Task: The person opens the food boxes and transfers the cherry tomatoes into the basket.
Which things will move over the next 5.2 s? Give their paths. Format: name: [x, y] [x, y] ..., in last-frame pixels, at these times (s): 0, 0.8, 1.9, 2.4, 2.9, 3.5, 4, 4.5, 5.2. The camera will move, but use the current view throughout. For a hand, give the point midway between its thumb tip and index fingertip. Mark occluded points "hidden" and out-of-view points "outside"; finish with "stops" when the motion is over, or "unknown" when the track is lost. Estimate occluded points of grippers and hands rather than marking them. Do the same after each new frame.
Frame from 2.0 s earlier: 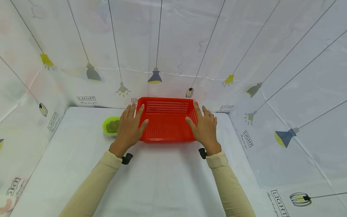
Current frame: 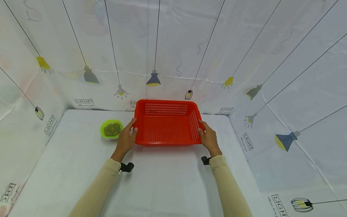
red plastic basket: [168, 123] [169, 123] [173, 124] [175, 124] [179, 124] [183, 125] [185, 125] [188, 125] [190, 125]
left hand: [142, 123] [144, 123] [148, 123] [150, 123] [153, 123] [158, 123] [160, 124] [163, 124] [166, 124]
right hand: [202, 124] [205, 124] [208, 126] [211, 127] [214, 128] [218, 129] [221, 129] [223, 129] [226, 128]

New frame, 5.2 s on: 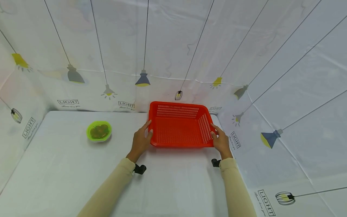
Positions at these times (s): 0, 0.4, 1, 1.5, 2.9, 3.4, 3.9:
left hand: [157, 124] [158, 124] [159, 124] [155, 123] [120, 125] [110, 125] [99, 125]
right hand: [215, 127] [215, 126] [216, 126] [213, 120] [177, 119] [168, 122] [158, 123]

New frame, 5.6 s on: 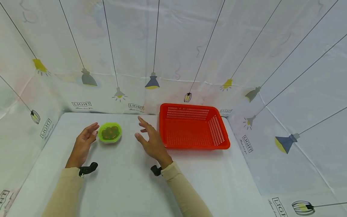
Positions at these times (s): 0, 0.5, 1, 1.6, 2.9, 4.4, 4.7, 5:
green plastic lid: [110, 133] [110, 133] [111, 132] [114, 133] [123, 134] [126, 132] [128, 134] [131, 137]
small white food box: [110, 135] [110, 135] [111, 135] [114, 135] [123, 136] stops
left hand: [103, 128] [105, 127] [107, 128] [111, 130] [121, 130] stops
right hand: [142, 125] [136, 129] [135, 131] [133, 133] [133, 141] [136, 139] [138, 142] [140, 144]

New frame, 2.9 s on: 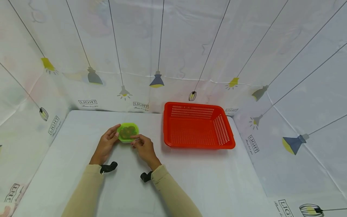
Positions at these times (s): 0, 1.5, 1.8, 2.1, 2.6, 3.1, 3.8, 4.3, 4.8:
green plastic lid: [127, 132] [130, 130] [132, 132] [135, 135] [141, 144] [147, 149] [148, 154] stops
right hand: [137, 139] [140, 137] [142, 140] [145, 143] [151, 151] [157, 155] [157, 161] [156, 157] [148, 144]

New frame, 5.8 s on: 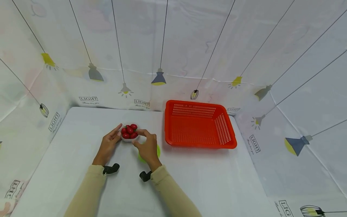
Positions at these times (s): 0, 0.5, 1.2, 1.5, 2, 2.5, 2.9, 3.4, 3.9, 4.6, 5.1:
right hand: [140, 135] [139, 132] [138, 130] stops

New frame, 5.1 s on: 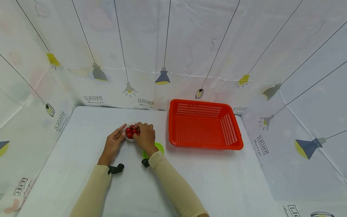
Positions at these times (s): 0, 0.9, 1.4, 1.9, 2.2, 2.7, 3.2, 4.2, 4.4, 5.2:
red cherry tomato: hidden hidden hidden hidden [140, 132] [142, 131] [142, 129] [142, 117] [145, 117] [164, 115]
right hand: [140, 130] [140, 130] [141, 130] [141, 129] [141, 127] [143, 126] [143, 124] [149, 116] [151, 116] [171, 114]

